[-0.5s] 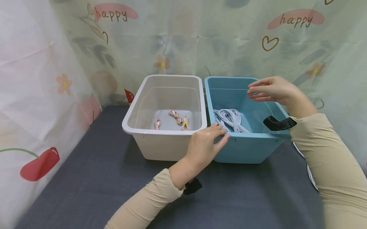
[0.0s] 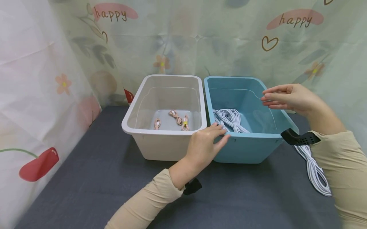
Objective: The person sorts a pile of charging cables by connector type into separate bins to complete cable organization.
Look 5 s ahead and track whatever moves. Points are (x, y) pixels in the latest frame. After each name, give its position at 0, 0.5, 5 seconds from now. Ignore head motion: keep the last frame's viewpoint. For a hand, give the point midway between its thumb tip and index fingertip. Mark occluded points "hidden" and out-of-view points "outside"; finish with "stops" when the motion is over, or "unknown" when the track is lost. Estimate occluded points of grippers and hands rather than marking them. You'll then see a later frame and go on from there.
right hand: (262, 96) (283, 105) unknown

